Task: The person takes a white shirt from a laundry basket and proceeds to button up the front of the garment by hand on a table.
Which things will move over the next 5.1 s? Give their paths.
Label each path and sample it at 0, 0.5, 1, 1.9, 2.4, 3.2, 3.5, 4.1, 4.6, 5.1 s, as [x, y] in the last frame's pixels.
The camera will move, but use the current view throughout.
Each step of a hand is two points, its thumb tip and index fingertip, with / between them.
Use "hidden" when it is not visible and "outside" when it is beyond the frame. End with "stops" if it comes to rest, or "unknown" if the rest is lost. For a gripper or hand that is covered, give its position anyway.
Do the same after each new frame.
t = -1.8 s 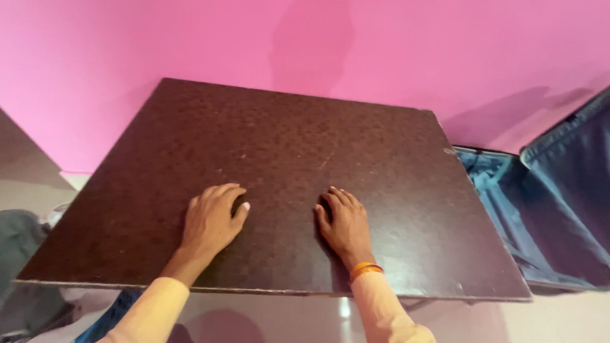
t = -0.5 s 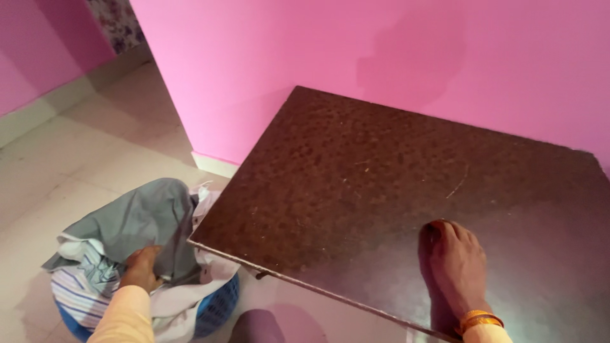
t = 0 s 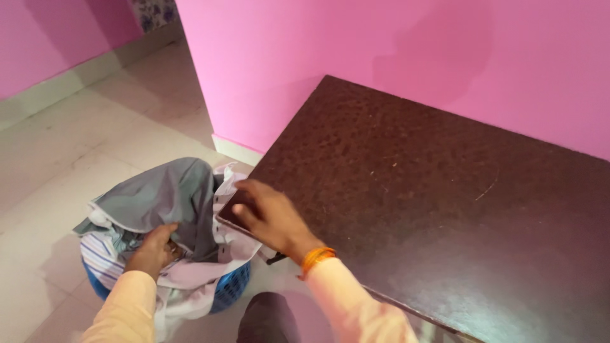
white and grey button-up shirt: [172, 214] [177, 224] [208, 132] [464, 134] [417, 189] [409, 179] [403, 169] [422, 172] [403, 171] [412, 177]
left hand: [178, 220]/[181, 224] [135, 186]/[148, 178] outside [397, 104]/[400, 55] [402, 215]/[415, 190] [349, 114]/[332, 68] [404, 238]/[410, 210] [368, 155]/[378, 128] [407, 200]/[409, 195] [440, 137]/[416, 144]
right hand: [237, 209]/[236, 185] [203, 220]/[206, 189] [229, 139]/[236, 142] outside/[582, 101] [550, 184]/[566, 180] [468, 245]/[491, 227] [519, 235]/[522, 231] [550, 240]/[563, 234] [523, 239]/[543, 224] [491, 242]/[499, 225]

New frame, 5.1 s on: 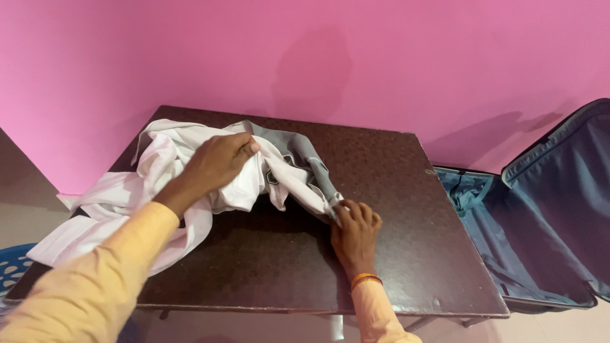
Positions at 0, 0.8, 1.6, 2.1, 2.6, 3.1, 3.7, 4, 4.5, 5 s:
left hand: [258, 144]/[245, 154] [244, 161]/[242, 155] [260, 210]/[271, 184] [242, 211]/[228, 211] [240, 195]/[238, 178] [262, 185]/[260, 192] [248, 175]/[240, 171] [250, 170]/[246, 151] [247, 186]/[256, 172] [250, 164]/[235, 160]
right hand: [335, 220]/[336, 204] [348, 217]/[351, 197] [277, 211]/[289, 206] [292, 216]/[294, 213] [282, 220]/[284, 203] [285, 221]/[288, 201] [269, 223]/[276, 203] [279, 211]/[283, 213] [277, 211]/[298, 203] [295, 214]/[295, 206]

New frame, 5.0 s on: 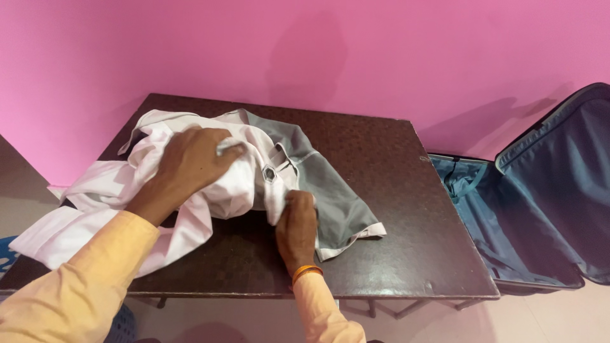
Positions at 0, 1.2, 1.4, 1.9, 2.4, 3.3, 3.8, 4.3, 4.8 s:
white and grey button-up shirt: [217, 181] [222, 176] [222, 175] [221, 178] [218, 179] [221, 194] [216, 188] [221, 180] [220, 181]
left hand: [243, 154]/[228, 151] [223, 195]/[232, 165] [249, 219]/[266, 191] [241, 201]/[239, 193] [232, 219]/[247, 199] [206, 187]/[204, 187] [253, 235]/[253, 193] [189, 127]/[205, 135] [209, 137]/[221, 147]
right hand: [290, 205]/[290, 197] [301, 207]/[297, 199] [307, 205]/[303, 199] [289, 198]/[304, 181] [280, 219]/[287, 183] [297, 203]/[311, 190] [291, 205]/[297, 201] [277, 231]/[294, 192] [253, 225]/[286, 185]

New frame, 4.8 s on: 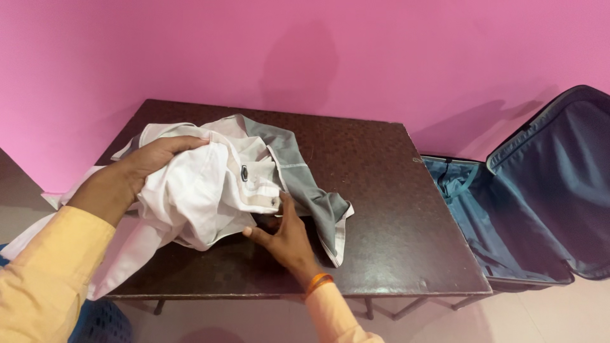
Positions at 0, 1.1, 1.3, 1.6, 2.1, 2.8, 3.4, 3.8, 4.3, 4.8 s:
white and grey button-up shirt: [214, 186] [230, 171] [234, 173] [240, 174] [232, 161] [258, 102] [255, 69] [273, 198] [240, 195] [233, 202]
left hand: [203, 142]/[215, 152] [237, 138]/[234, 130] [246, 124]/[243, 118] [228, 152]/[207, 147] [197, 126]/[180, 96] [174, 38]/[158, 46] outside [238, 125]/[229, 126] [271, 202]/[265, 182] [271, 213]/[273, 191]
right hand: [248, 229]/[280, 189] [274, 162]/[285, 141] [257, 162]/[262, 149] [310, 119]/[297, 134] [295, 113]/[299, 119] outside/[356, 2] outside [338, 114]/[342, 128] [280, 195]/[287, 183] [285, 217]/[290, 201]

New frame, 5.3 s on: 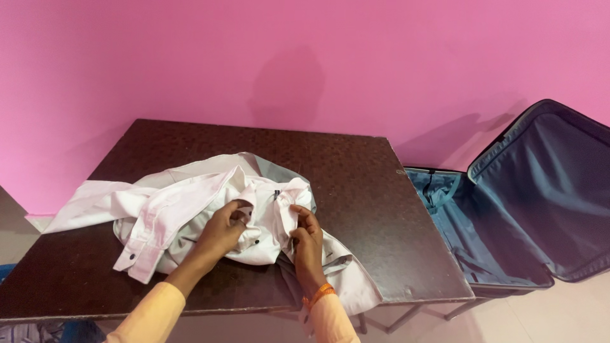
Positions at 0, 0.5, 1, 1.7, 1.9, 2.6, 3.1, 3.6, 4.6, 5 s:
left hand: [248, 220]/[252, 205] [266, 218]/[256, 206] [277, 218]/[272, 210] [269, 213]/[266, 212] [269, 214]/[266, 212] [270, 215]/[268, 211] [270, 216]/[268, 212] [277, 222]/[271, 216] [271, 224]/[265, 219] [270, 225]/[264, 220]
right hand: [293, 232]/[289, 210] [288, 228]/[281, 216] [284, 222]/[286, 216] [282, 222]/[285, 218] [288, 220]/[287, 218] [275, 224]/[282, 220] [277, 223]/[289, 212] [278, 221]/[287, 210] [278, 220]/[286, 209] [276, 221]/[282, 208]

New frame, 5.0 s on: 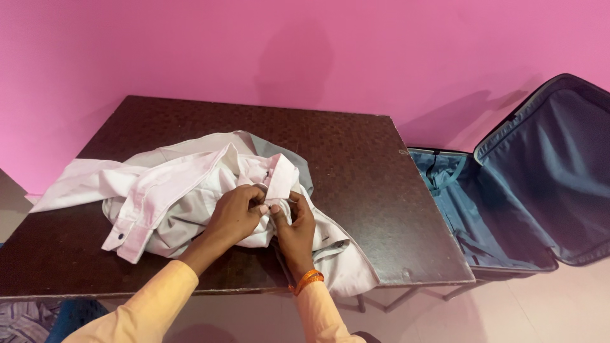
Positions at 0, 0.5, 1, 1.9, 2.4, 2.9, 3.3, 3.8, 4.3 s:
left hand: [267, 209]/[261, 204] [264, 208]/[261, 203] [267, 211]/[258, 212] [270, 177]/[268, 163] [253, 210]/[245, 199] [267, 207]/[270, 198] [269, 207]/[266, 201] [273, 202]/[263, 193] [262, 199]/[262, 191]
right hand: [273, 205]/[280, 192] [274, 206]/[283, 195] [275, 206]/[281, 199] [277, 205]/[284, 192] [289, 200]/[287, 200] [290, 197]/[281, 210] [285, 200]/[281, 201] [277, 195]/[280, 187] [270, 204]/[271, 190]

